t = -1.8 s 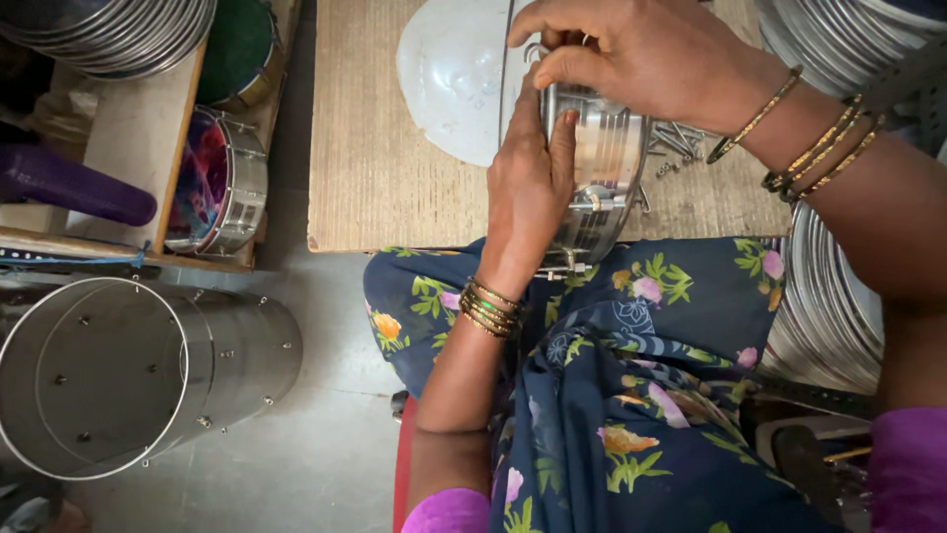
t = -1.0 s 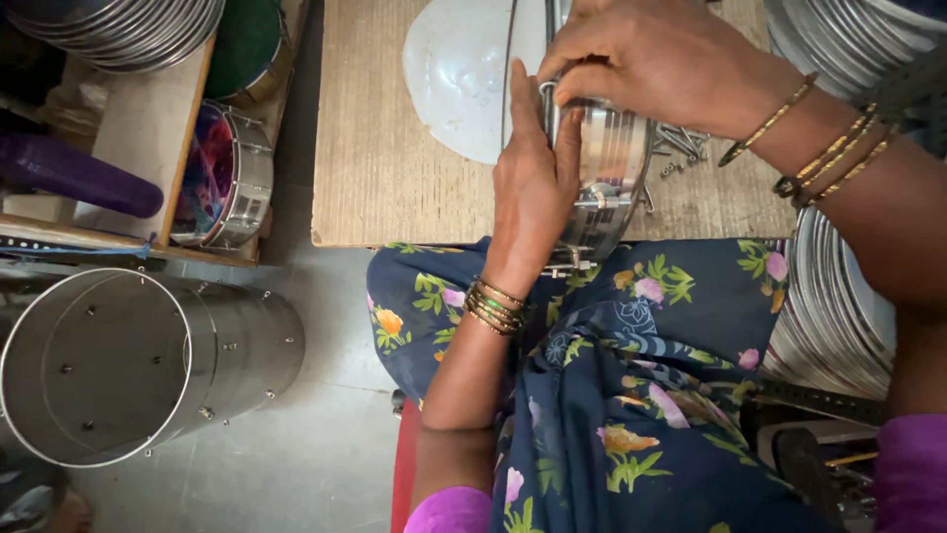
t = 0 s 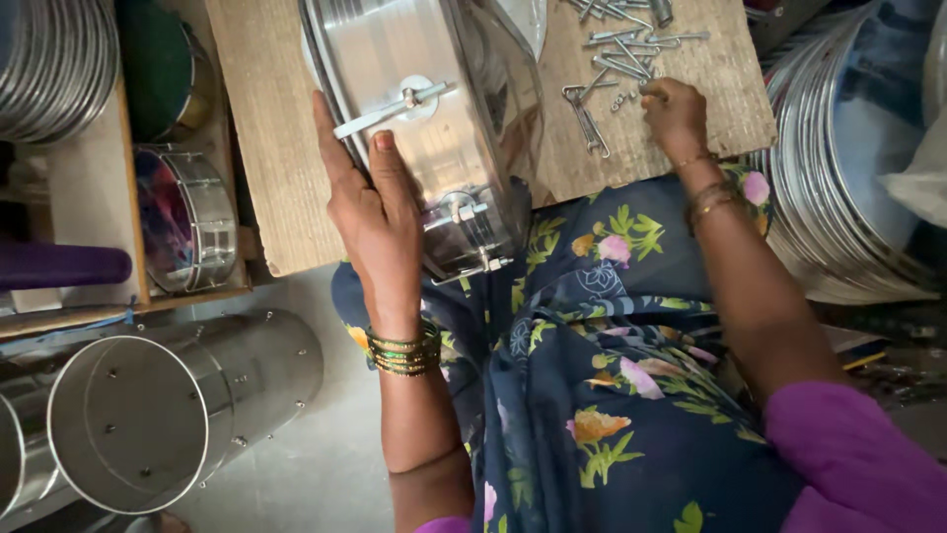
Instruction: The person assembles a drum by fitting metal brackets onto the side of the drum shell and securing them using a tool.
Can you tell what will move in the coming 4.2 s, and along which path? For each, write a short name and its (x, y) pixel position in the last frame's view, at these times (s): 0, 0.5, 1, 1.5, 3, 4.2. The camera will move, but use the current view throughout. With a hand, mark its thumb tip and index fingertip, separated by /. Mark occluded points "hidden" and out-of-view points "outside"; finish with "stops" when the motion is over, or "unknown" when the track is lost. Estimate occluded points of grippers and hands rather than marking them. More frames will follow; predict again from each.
shiny steel snare drum: (426, 126) (421, 122) (423, 129) (408, 134) stops
small metal nut: hidden hidden (546, 68) (461, 89) stops
left hand: (379, 137)/(314, 98) (383, 140)/(317, 133) (389, 150)/(329, 139) (370, 158)/(302, 109) stops
right hand: (645, 99)/(642, 90) (635, 99)/(636, 95) (552, 79)/(543, 53) (465, 102)/(455, 74) (455, 99)/(458, 70) (447, 91)/(455, 65)

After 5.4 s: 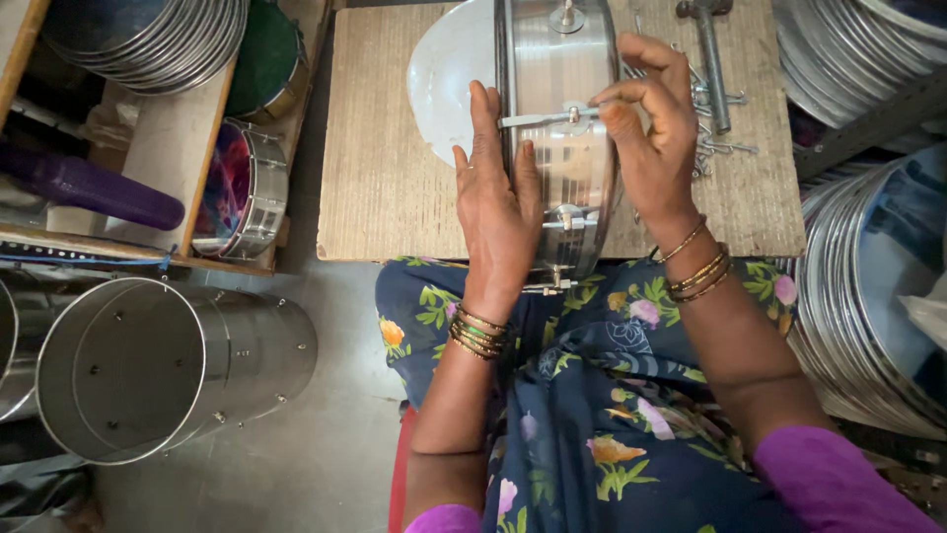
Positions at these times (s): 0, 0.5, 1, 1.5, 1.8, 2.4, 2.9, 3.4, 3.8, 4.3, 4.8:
left hand: (523, 150)/(468, 85) (522, 148)/(505, 90) (523, 146)/(479, 83) (516, 143)/(484, 88) (422, 148)/(465, 87) (513, 157)/(486, 102) (513, 160)/(485, 109) (513, 159)/(480, 105) (514, 157)/(482, 100) (511, 158)/(485, 99) (508, 159)/(475, 100)
right hand: (606, 109)/(603, 95) (598, 75)/(624, 25) (606, 98)/(599, 100) (591, 111)/(589, 102) (599, 108)/(594, 97) (589, 107)/(585, 92) (597, 116)/(594, 92) (586, 119)/(589, 99) (588, 114)/(589, 95) (588, 119)/(585, 94) (592, 111)/(592, 98)

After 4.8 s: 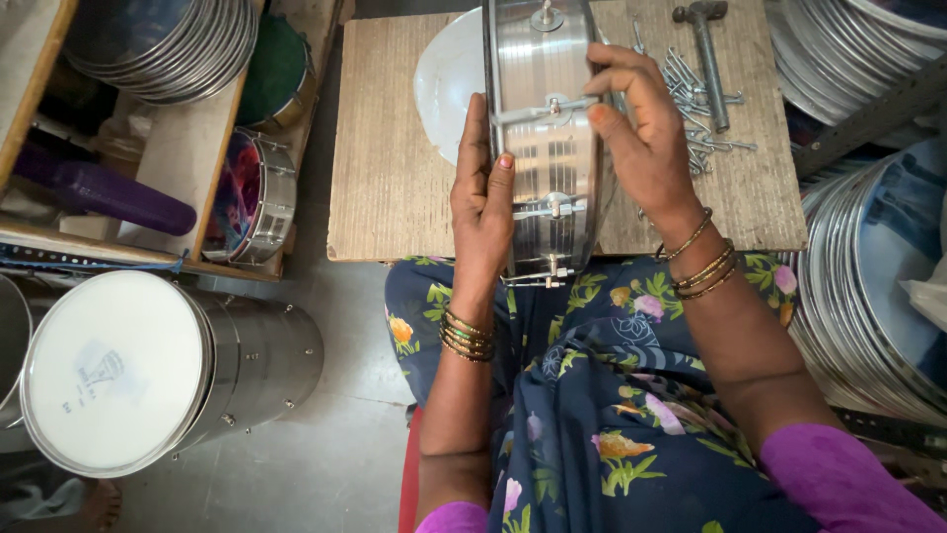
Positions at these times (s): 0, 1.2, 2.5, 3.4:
shiny steel snare drum: (545, 133) (561, 137) (549, 140) (564, 147)
metal hook bracket with threaded end: (543, 111) (583, 79) (560, 148) (549, 167)
left hand: (508, 156)/(476, 99) (524, 155)/(513, 100) (524, 167)/(518, 132) (525, 189)/(509, 145)
right hand: (591, 108)/(590, 95) (560, 20)/(558, 28) (599, 142)/(604, 129) (589, 162)/(598, 148)

